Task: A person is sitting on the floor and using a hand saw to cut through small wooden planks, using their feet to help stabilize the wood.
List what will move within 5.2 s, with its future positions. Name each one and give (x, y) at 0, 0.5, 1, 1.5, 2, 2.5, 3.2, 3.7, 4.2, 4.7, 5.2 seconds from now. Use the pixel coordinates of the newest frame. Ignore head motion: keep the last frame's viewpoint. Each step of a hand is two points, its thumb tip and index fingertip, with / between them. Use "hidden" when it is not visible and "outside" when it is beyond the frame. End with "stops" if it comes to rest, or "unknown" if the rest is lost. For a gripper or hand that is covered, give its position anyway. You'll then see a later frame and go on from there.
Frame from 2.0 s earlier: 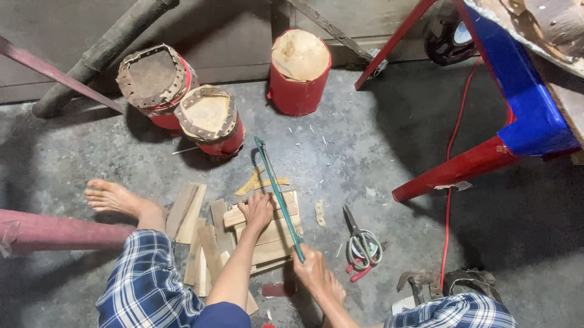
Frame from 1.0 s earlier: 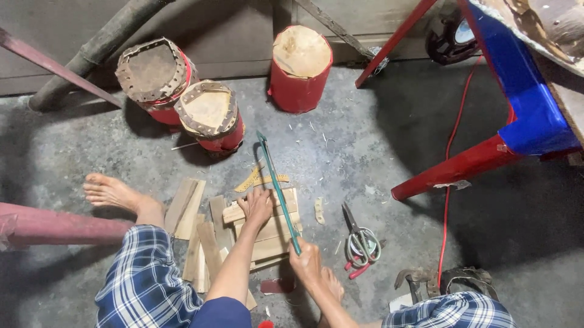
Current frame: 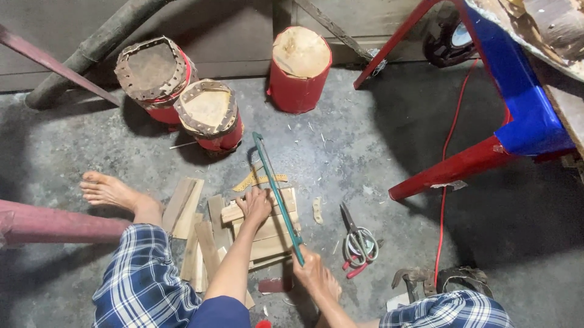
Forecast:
teal hacksaw: (278, 195) (278, 193) (277, 187) (271, 174) (273, 172) (275, 172) (273, 172) (275, 179) (270, 177) (274, 181) (275, 185)
right hand: (295, 252)/(291, 251) (293, 247)/(293, 256) (292, 246)/(292, 251) (285, 225)/(289, 235) (288, 226)/(293, 234) (290, 224)/(292, 232) (286, 224)/(290, 232) (287, 228)/(290, 238) (285, 225)/(285, 229) (288, 231)/(286, 239) (288, 239)/(286, 241)

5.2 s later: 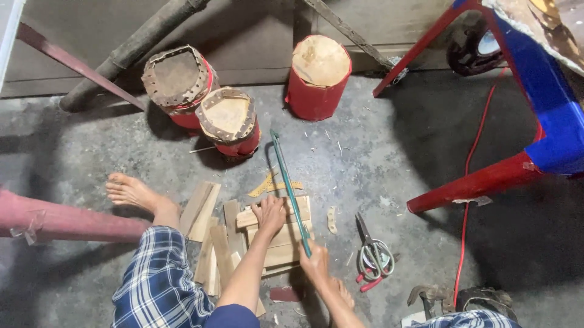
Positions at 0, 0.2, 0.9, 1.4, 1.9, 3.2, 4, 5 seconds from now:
right hand: (303, 246)/(301, 249) (299, 232)/(299, 234) (296, 227)/(298, 239) (300, 231)/(299, 237) (304, 250)/(303, 253) (305, 248)/(305, 252) (302, 250)/(303, 252) (297, 227)/(300, 240)

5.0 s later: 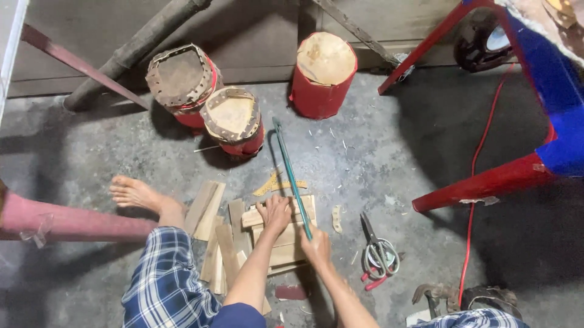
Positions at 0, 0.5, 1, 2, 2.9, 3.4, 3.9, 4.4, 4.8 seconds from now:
teal hacksaw: (292, 179) (298, 192) (295, 189) (293, 184) (294, 192) stops
right hand: (302, 226)/(305, 239) (309, 248)/(309, 255) (308, 248)/(305, 250) (306, 236)/(304, 241) (309, 246)/(307, 251) (301, 257)/(314, 238) (339, 280)/(340, 276) stops

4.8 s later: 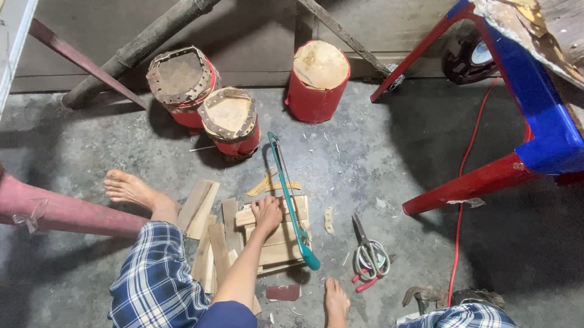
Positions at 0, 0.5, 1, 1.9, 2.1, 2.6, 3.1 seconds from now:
left hand: (277, 208)/(279, 202) (277, 208)/(280, 199) (277, 208)/(279, 202) (277, 206)/(279, 199) (275, 197)/(278, 189) (334, 219)/(365, 200) (139, 163)/(118, 154)
right hand: (329, 283)/(327, 280) (328, 283)/(327, 279) (327, 281)/(328, 277) (304, 274)/(323, 231) (303, 275)/(319, 234) (444, 299)/(451, 259) (366, 261)/(363, 253)

